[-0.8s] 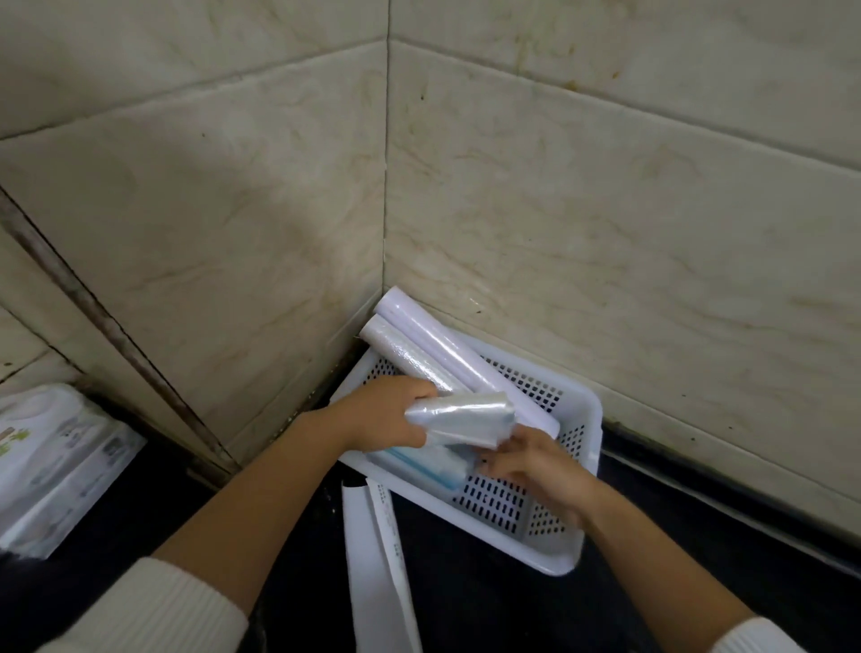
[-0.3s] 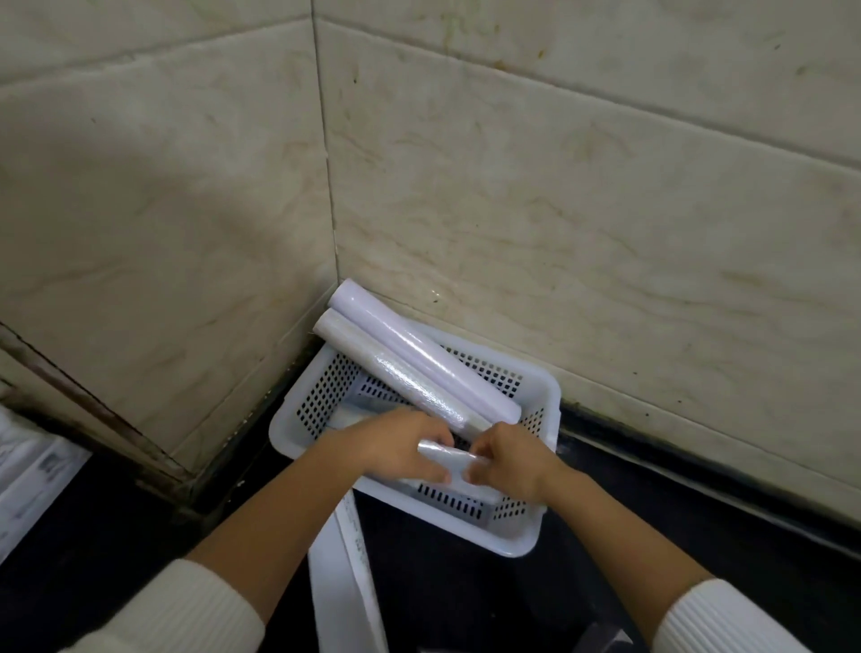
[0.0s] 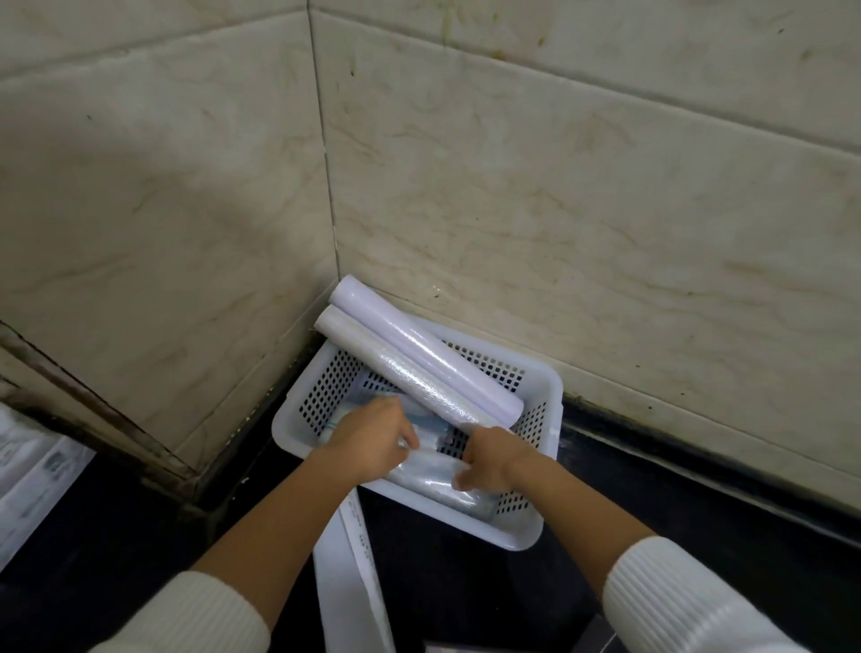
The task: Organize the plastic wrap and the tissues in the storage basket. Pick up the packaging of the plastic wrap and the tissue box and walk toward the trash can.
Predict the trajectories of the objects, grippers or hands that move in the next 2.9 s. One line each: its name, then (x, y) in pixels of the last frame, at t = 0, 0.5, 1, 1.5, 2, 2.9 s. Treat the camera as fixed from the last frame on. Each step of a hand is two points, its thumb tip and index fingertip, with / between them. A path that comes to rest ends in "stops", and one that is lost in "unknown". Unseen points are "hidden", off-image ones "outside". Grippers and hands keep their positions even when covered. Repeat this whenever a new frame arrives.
long white plastic wrap packaging: (350, 579) (350, 579) (348, 559) outside hidden hidden
left hand: (409, 446)/(418, 442) (376, 508)/(356, 471) outside outside unknown
right hand: (453, 485)/(459, 451) (491, 525)/(489, 511) outside outside unknown

